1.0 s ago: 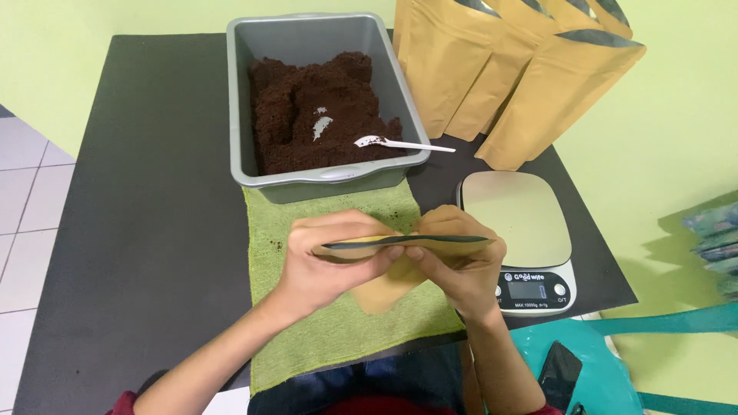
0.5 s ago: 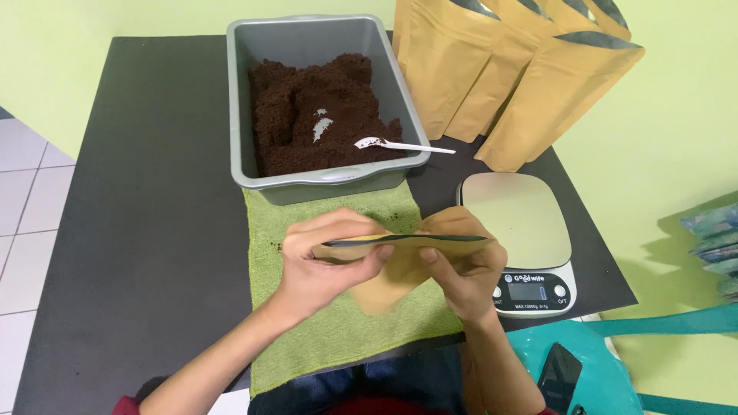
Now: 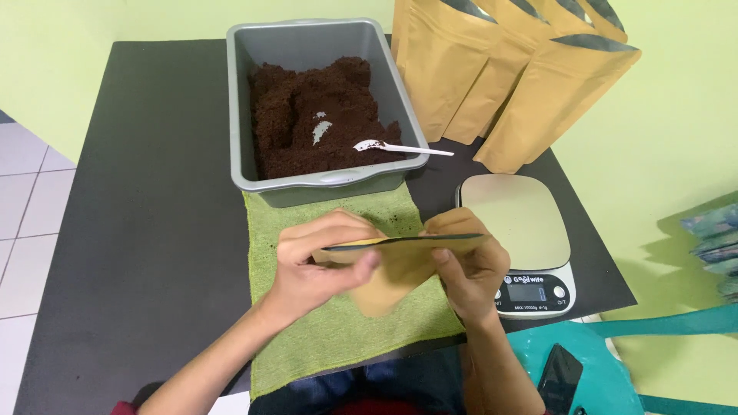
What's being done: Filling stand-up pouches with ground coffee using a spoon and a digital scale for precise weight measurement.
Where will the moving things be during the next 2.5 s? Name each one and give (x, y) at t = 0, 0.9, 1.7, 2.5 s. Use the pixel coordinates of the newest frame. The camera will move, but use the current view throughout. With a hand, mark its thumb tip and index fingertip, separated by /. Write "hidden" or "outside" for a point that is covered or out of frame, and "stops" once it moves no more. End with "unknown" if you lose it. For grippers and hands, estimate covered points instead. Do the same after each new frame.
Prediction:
kraft paper stand-up pouch: (398, 267) (395, 263) (396, 266) (223, 225)
left hand: (380, 249)/(384, 241) (354, 237)/(377, 229) (387, 245)/(390, 233) (157, 212)/(153, 230)
right hand: (432, 244)/(431, 240) (469, 237)/(441, 231) (416, 238)/(454, 218) (483, 234)/(460, 225)

